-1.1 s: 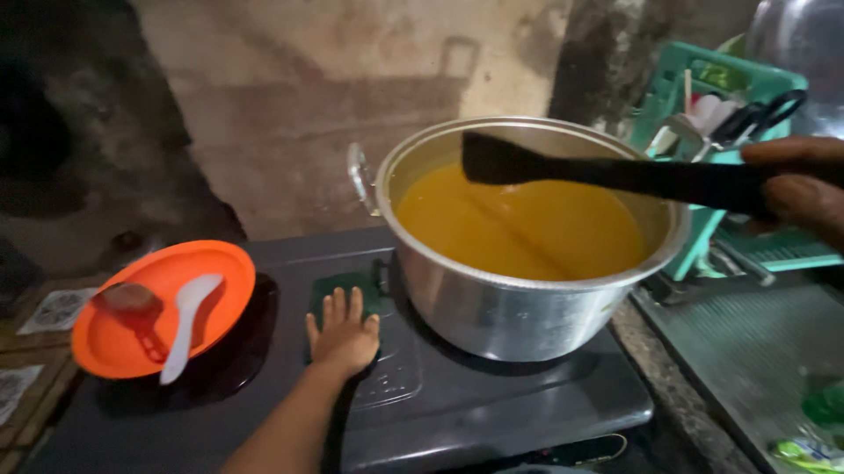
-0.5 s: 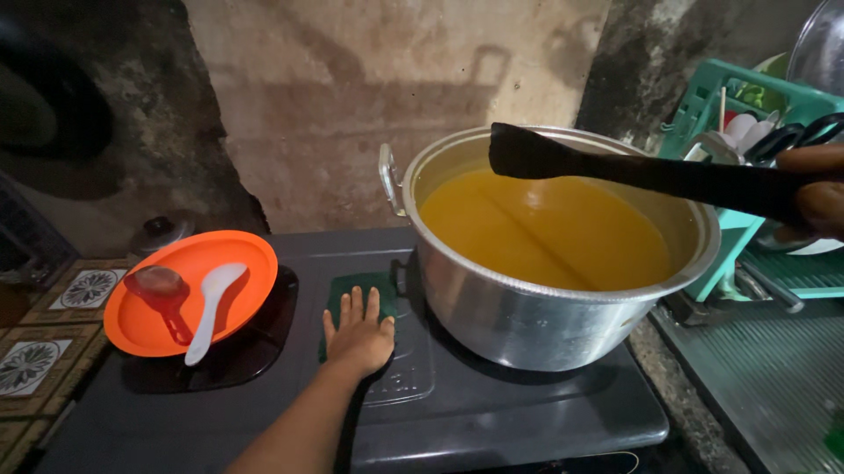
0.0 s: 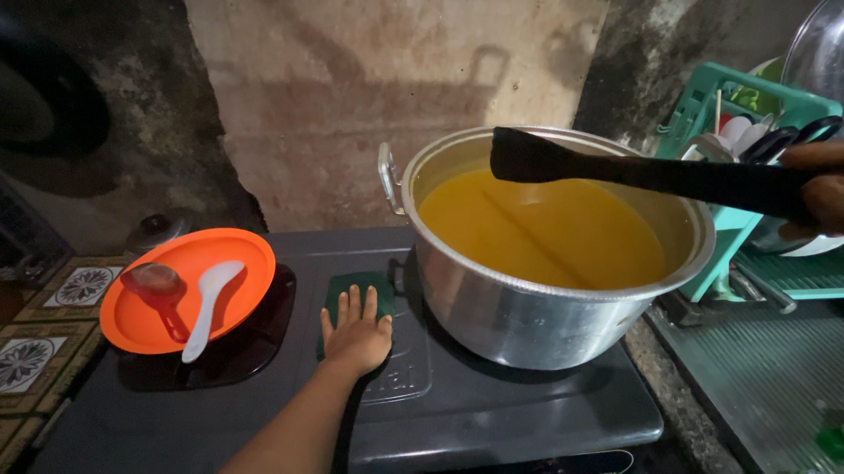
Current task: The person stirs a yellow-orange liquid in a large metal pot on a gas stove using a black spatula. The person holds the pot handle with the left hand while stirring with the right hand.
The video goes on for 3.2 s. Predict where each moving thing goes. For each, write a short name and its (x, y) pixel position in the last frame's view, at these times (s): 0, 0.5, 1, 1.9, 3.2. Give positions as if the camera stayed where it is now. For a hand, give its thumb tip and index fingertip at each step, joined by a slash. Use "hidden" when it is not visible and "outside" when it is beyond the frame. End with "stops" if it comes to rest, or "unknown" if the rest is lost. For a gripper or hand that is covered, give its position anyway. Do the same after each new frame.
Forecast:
black spatula: (666, 176) (670, 181) (707, 187) (692, 119) (218, 275)
left hand: (385, 318)/(370, 288) (385, 317)/(369, 287) (389, 320)/(373, 289) (354, 294)/(351, 288) (235, 316)/(222, 286)
right hand: (801, 187)/(789, 158) (803, 181)/(788, 160) (839, 196)/(823, 170) outside (252, 358)/(253, 327)

